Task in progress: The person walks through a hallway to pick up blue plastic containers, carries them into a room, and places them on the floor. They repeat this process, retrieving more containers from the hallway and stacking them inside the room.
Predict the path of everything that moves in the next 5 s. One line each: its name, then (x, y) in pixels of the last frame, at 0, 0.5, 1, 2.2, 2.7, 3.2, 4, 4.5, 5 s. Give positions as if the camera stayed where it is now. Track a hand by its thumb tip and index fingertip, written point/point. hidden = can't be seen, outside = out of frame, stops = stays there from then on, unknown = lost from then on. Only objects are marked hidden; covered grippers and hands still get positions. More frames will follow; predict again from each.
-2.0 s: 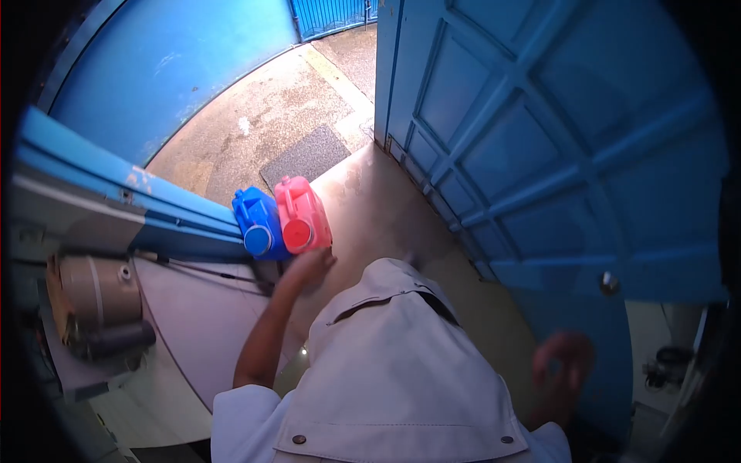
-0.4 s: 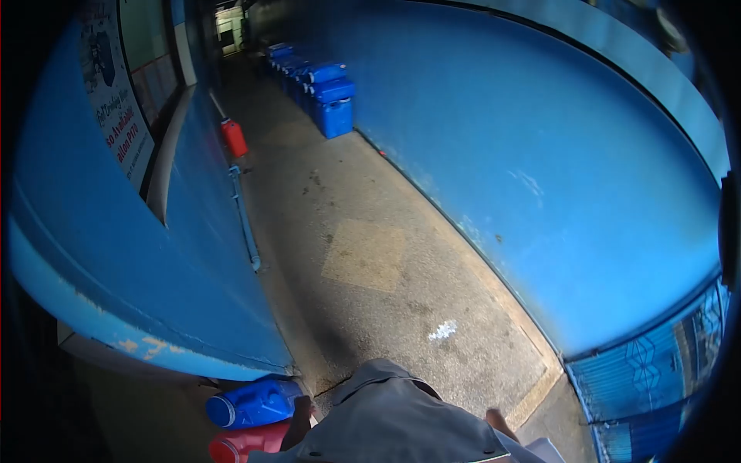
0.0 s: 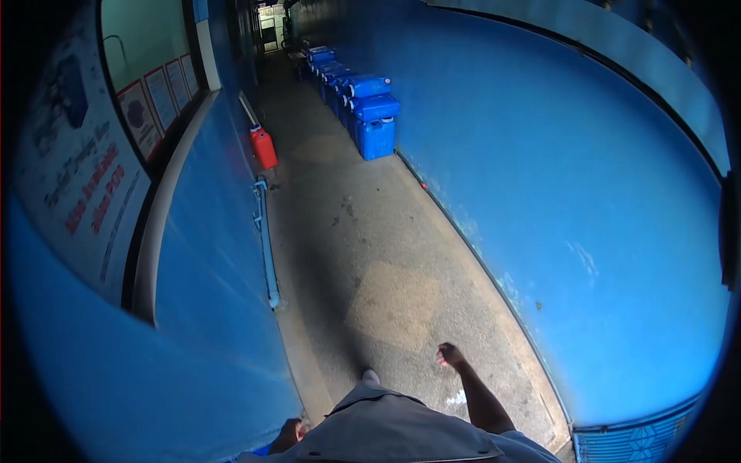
blue jerrycan with dark blue cap: (367, 86) (367, 86) (367, 86) (367, 86) (367, 86) (354, 66) (309, 76) (313, 72) (311, 66)
blue jerrycan with white-rimmed cap and round emblem: hidden hidden hidden (351, 85) (351, 85) (351, 85) (351, 85) (354, 84) (336, 63)
left hand: (308, 421)/(305, 420) (324, 213)/(315, 200) (264, 222)/(262, 228) (283, 94)/(283, 96) (317, 73)/(318, 75) (322, 58)/(324, 59) (309, 75)/(308, 76) (310, 73)/(309, 73) (310, 61)/(312, 61)
right hand: (439, 347)/(436, 346) (435, 267)/(437, 270) (342, 155)/(341, 156) (328, 88)/(327, 90) (348, 85)/(348, 86) (346, 53)/(346, 54) (328, 85)/(327, 85) (342, 84)/(342, 85) (335, 56)/(335, 57)

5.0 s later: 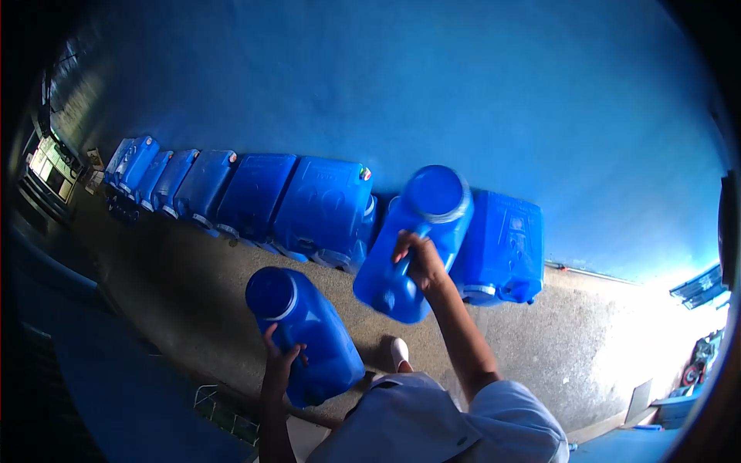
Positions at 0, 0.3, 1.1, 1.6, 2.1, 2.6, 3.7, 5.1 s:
blue jerrycan with dark blue cap: (308, 338) (316, 354) (343, 381) (391, 386) (381, 412) (579, 388) (692, 344) hidden
blue jerrycan with white-rimmed cap and round emblem: (411, 245) (385, 314) (400, 304) (394, 310) (448, 338) (614, 370) (687, 377) hidden
deep blue jerrycan with blue cap: (500, 248) (500, 248) (500, 248) (505, 248) (586, 321) (633, 423) hidden hidden
left hand: (295, 341)/(280, 324) (327, 352)/(328, 345) (376, 361)/(365, 356) (380, 362)/(367, 356) (429, 395)/(421, 387) (613, 393)/(610, 393) (698, 360)/(696, 359) unknown
right hand: (406, 235)/(401, 236) (353, 332)/(353, 338) (387, 338)/(383, 340) (503, 294)/(504, 284) (621, 322)/(621, 321) (648, 428)/(646, 429) unknown

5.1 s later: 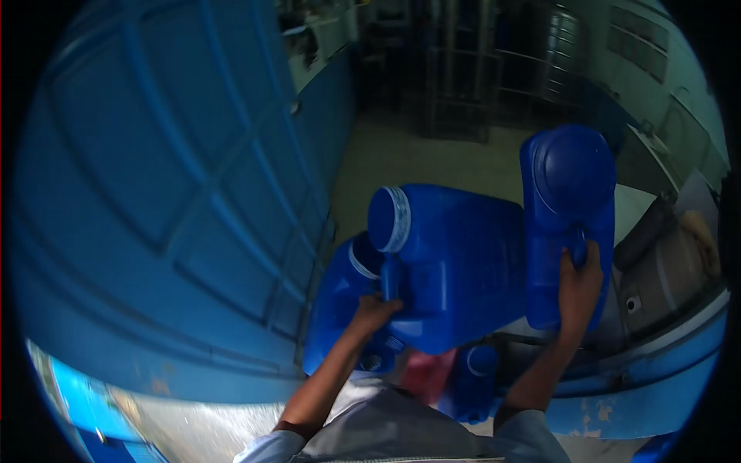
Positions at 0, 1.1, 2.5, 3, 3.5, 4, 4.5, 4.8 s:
blue jerrycan with dark blue cap: (342, 310) (392, 145) (530, 137) (546, 148) (561, 156) stops
blue jerrycan with white-rimmed cap and round emblem: (446, 266) (450, 171) (551, 161) (562, 172) (570, 174) stops
deep blue jerrycan with blue cap: (567, 226) (519, 155) (579, 159) (582, 178) (587, 188) stops
left hand: (400, 303)/(397, 302) (436, 136)/(432, 139) (557, 137)/(550, 133) (571, 152)/(566, 147) (570, 146)/(567, 145) (574, 144)/(572, 142) (574, 147)/(574, 149) (566, 166)/(565, 168)
right hand: (572, 247)/(577, 244) (528, 138)/(531, 142) (582, 141)/(584, 145) (586, 159)/(587, 162) (592, 166)/(592, 170) (592, 157)/(594, 160) (582, 169)/(580, 171) (531, 155)/(531, 158)

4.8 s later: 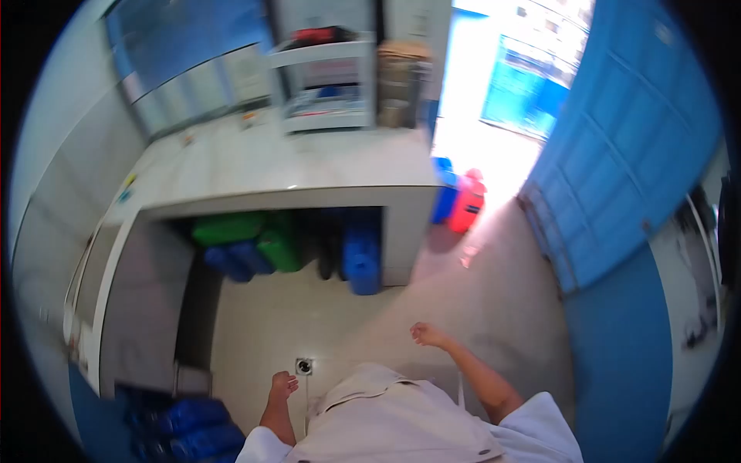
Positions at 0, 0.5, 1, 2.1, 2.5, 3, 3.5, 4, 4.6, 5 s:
left hand: (288, 368)/(291, 367) (502, 208)/(500, 209) (534, 144)/(533, 146) (439, 90)/(437, 90) (393, 91)/(391, 93) (335, 70)/(333, 71) (283, 87)/(281, 88) (236, 87)/(235, 88) (204, 105)/(204, 106) (206, 109)/(206, 109)
right hand: (414, 330)/(412, 330) (564, 234)/(561, 236) (579, 199)/(577, 201) (503, 109)/(503, 111) (390, 85)/(388, 85) (377, 91)/(378, 92) (287, 84)/(287, 86) (279, 93)/(280, 95) (220, 102)/(220, 104) (216, 111)/(218, 113)

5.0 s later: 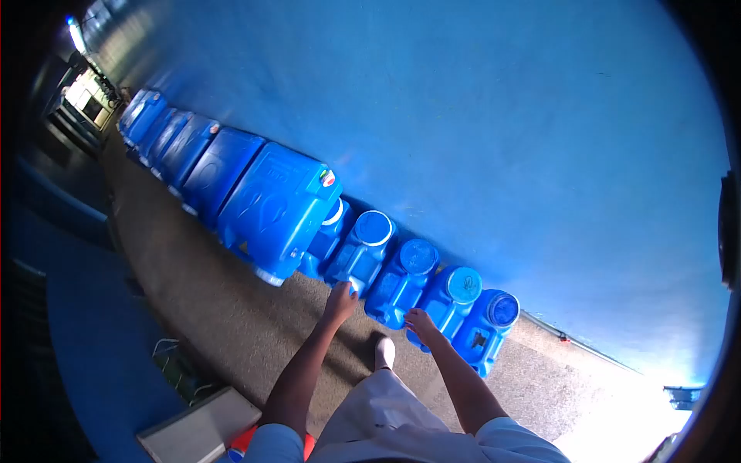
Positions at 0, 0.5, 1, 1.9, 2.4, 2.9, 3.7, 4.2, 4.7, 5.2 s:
blue jerrycan with white-rimmed light blue cap: (359, 253) (356, 266) (292, 366) hidden hidden (307, 447) outside hidden hidden hidden
blue jerrycan with blue cap and circle emblem: (402, 284) (401, 288) (343, 312) (299, 364) (281, 383) (363, 381) (628, 456) hidden hidden hidden
blue jerrycan with teal cap and wave pattern: (445, 306) (445, 306) (445, 306) (436, 308) (431, 308) (528, 400) hidden hidden hidden hidden
blue jerrycan with navy cap and torn label: (485, 332) (485, 332) (485, 332) (485, 332) (486, 333) (551, 435) hidden hidden hidden hidden
left hand: (356, 290)/(351, 281) (352, 269)/(344, 256) (299, 363)/(290, 346) (297, 398)/(287, 390) (301, 411)/(288, 402) (343, 443)/(332, 424) unknown
right hand: (404, 313)/(409, 307) (386, 298)/(395, 290) (311, 369)/(324, 343) (459, 328)/(462, 326) (483, 345)/(482, 344) outside unknown

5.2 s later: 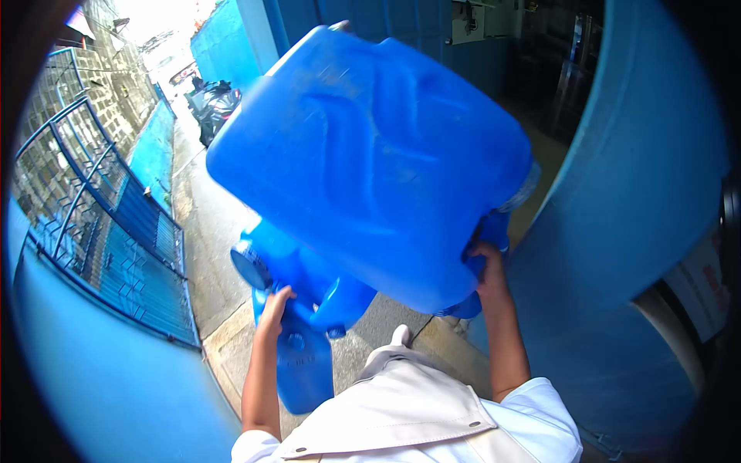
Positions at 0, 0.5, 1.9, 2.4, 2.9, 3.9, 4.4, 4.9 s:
blue jerrycan with white-rimmed light blue cap: (299, 359) (390, 133) (520, 74) (577, 95) (620, 121) (633, 157) (647, 170) (646, 165)
blue jerrycan with blue cap and circle emblem: (310, 284) (395, 74) (551, 60) (608, 93) (645, 116) (652, 168) (661, 175) (661, 175)
blue jerrycan with teal cap and wave pattern: (370, 168) (476, 93) (589, 93) (645, 150) (666, 178) (673, 211) stops
blue jerrycan with navy cap and torn label: (482, 272) (445, 154) (569, 98) (622, 137) (649, 166) (658, 199) stops
left hand: (292, 287)/(295, 291) (408, 89)/(411, 94) (539, 69)/(539, 72) (593, 97)/(592, 99) (631, 119)/(629, 121) (640, 169)/(637, 163) (650, 177)/(651, 175) (647, 161)/(645, 160)
right hand: (473, 246)/(471, 236) (500, 126)/(496, 125) (587, 96)/(590, 98) (637, 136)/(638, 139) (662, 167)/(662, 170) (667, 202)/(667, 205) (669, 205)/(666, 207) (660, 202)/(660, 203)

